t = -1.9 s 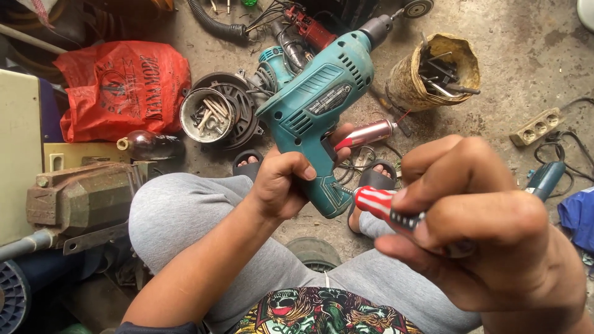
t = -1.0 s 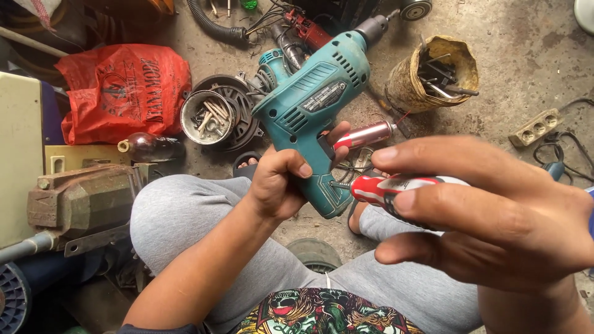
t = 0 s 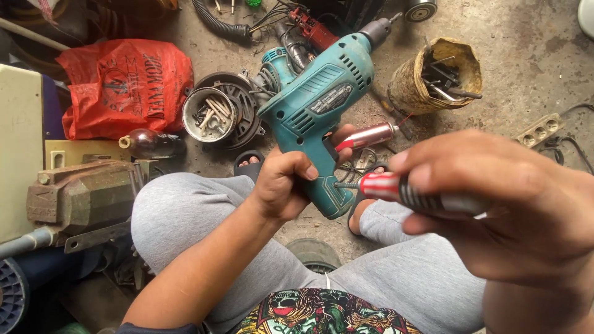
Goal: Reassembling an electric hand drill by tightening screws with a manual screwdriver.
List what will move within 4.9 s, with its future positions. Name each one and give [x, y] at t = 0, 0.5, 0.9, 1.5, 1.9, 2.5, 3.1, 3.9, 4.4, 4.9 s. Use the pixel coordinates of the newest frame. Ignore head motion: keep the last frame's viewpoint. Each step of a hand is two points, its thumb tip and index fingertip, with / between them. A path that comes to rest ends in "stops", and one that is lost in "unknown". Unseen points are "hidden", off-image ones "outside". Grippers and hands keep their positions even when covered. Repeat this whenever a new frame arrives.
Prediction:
teal electric drill: [318, 104] [320, 104] [299, 91] [284, 82] [292, 73] [303, 59] [314, 59] [288, 70] [322, 76] [309, 62]
flag-patterned screwdriver: [407, 191] [419, 189] [394, 176] [358, 217] [350, 218] [345, 206] [337, 174] hidden hidden [337, 182]
left hand: [305, 176]/[328, 115] [301, 177]/[333, 114] [274, 180]/[313, 91] [269, 174]/[300, 80] [285, 143]/[310, 85] [323, 143]/[339, 128] [269, 98]/[305, 117] [225, 90]/[302, 113] [243, 97]/[301, 88] [279, 97]/[328, 127]
right hand: [396, 224]/[430, 184] [480, 195]/[499, 181] [361, 181]/[345, 165] [313, 211]/[323, 209] [321, 209]/[311, 202] [319, 186]/[326, 186] [294, 188]/[308, 184] [288, 179]/[320, 177] [293, 185]/[326, 190] [295, 184]/[319, 180]

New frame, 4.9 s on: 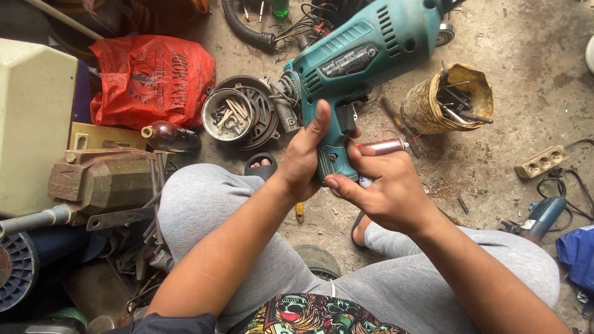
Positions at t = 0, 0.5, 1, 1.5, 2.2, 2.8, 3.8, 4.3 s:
teal electric drill: [353, 65] [353, 68] [368, 78] [373, 83] [367, 83] [356, 78] [333, 82] [335, 80]
flag-patterned screwdriver: [366, 183] [364, 175] [454, 177] [439, 206] [408, 188] [421, 201] [413, 195] [403, 195]
left hand: [319, 95]/[358, 130] [328, 96]/[347, 132] [349, 123]/[355, 130] [355, 127]/[359, 134] [353, 127]/[355, 135] [346, 124]/[348, 130] [336, 116]/[336, 116] [338, 116]/[340, 115]
right hand: [324, 181]/[347, 179] [330, 179]/[349, 176] [545, 194]/[524, 201] [494, 269]/[545, 258] [433, 231]/[451, 221] [420, 212]/[452, 176] [423, 211]/[435, 173] [396, 201]/[419, 184]

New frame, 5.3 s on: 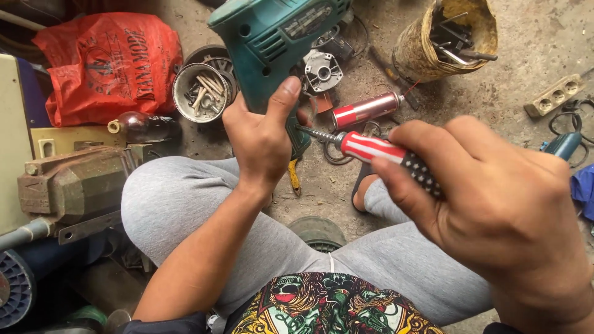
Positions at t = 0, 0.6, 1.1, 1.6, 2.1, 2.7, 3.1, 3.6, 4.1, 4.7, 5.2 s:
teal electric drill: [280, 39] [283, 38] [277, 36] [286, 39] [291, 39] [290, 39] [293, 39] [291, 37] [309, 46] [287, 36] [292, 41]
flag-patterned screwdriver: [382, 154] [378, 168] [383, 163] [379, 168] [392, 157] [382, 161] [393, 161] [368, 159] [370, 183] [360, 167] [364, 154]
left hand: [293, 85]/[293, 80] [297, 86]/[294, 80] [291, 85]/[291, 82] [298, 88]/[297, 83] [301, 89]/[302, 85] [299, 89]/[300, 85] [299, 91]/[302, 88] [295, 93]/[295, 92] [309, 104]/[311, 104] [292, 93]/[297, 92] [294, 96]/[296, 96]
right hand: [384, 153]/[403, 128] [377, 190]/[390, 158] [381, 185]/[402, 155] [391, 192]/[396, 158] [395, 156]/[422, 138] [380, 191]/[390, 180] [389, 181]/[432, 150] [404, 222]/[397, 202] [400, 255]/[382, 240] [389, 214]/[387, 197] [403, 191]/[407, 178]

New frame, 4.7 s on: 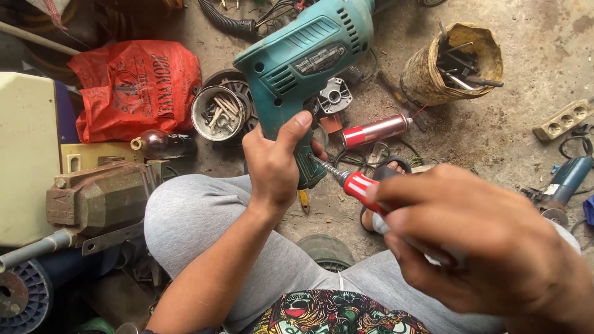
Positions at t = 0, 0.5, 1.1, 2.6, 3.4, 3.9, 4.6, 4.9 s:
teal electric drill: [299, 67] [303, 71] [318, 74] [313, 71] [317, 73] stops
flag-patterned screwdriver: [368, 191] [372, 179] [381, 192] [386, 191] [405, 189] [408, 181] [408, 192] [403, 184]
left hand: [303, 118]/[307, 117] [305, 121]/[307, 120] [317, 126]/[318, 127] [314, 123]/[315, 123] [317, 125]/[317, 122] [318, 125]/[318, 124] [317, 126]/[316, 125] [320, 128]/[319, 129]
right hand: [396, 237]/[394, 222] [409, 216]/[413, 205] [410, 262]/[410, 246] [390, 230]/[381, 216] [418, 190]/[430, 159] [445, 159]/[441, 139] [422, 221]/[414, 208] [427, 188]/[421, 162]

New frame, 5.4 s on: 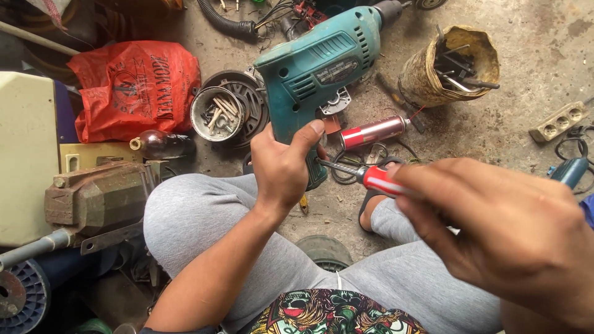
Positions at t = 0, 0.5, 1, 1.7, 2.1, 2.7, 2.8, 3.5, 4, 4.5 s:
teal electric drill: [318, 75] [312, 73] [316, 73] [314, 74] [316, 75] [317, 79] [320, 78] [324, 86] [342, 96] [366, 109]
flag-patterned screwdriver: [384, 182] [384, 180] [384, 182] [410, 189] [404, 188] [444, 189] [377, 174] [352, 188] [411, 150] [431, 156]
left hand: [317, 127]/[317, 124] [313, 125]/[313, 113] [314, 126]/[314, 124] [312, 128]/[313, 120] [314, 129]/[314, 120] [316, 131]/[316, 127] [317, 132]/[318, 129] [319, 138]/[320, 141] [331, 152]/[335, 140] [324, 163]/[360, 133]
right hand: [408, 195]/[404, 169] [403, 203]/[388, 179] [408, 205]/[398, 196] [411, 200]/[421, 168] [412, 201]/[405, 172] [405, 197]/[408, 188] [337, 174]/[346, 166] [334, 185]/[327, 172] [419, 70]/[380, 81] [433, 85]/[419, 85]

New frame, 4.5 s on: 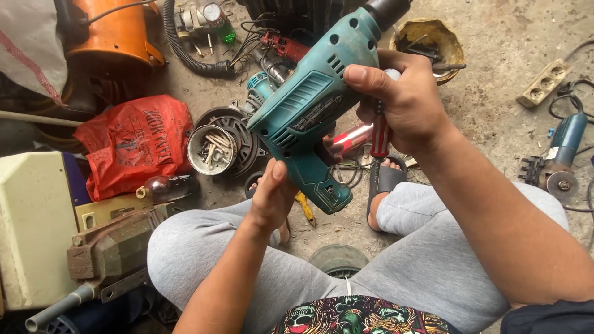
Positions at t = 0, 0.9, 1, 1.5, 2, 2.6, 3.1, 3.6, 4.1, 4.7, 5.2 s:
teal electric drill: [310, 109] [301, 163] [295, 161] [272, 152] [258, 162] [254, 164] [252, 167] [260, 161] [264, 157] stops
flag-patterned screwdriver: [380, 137] [402, 170] [405, 172] [374, 150] hidden hidden [362, 216] hidden hidden hidden hidden
left hand: [283, 167]/[319, 132] [254, 131]/[319, 98] [267, 131]/[330, 97] [238, 146]/[303, 86] [219, 166]/[277, 83] [218, 168]/[273, 83] [210, 168]/[270, 83] [223, 169]/[274, 83] [225, 162]/[271, 86] [222, 160]/[270, 85] [228, 164]/[259, 86]
right hand: [355, 74]/[353, 75] [330, 133]/[327, 121] [325, 141]/[320, 123] [350, 176]/[364, 160] [347, 207]/[347, 205] [331, 220]/[344, 197] [348, 216]/[348, 205] [296, 227]/[287, 219] [295, 224]/[284, 220] [295, 222]/[285, 215] [284, 218]/[288, 209]

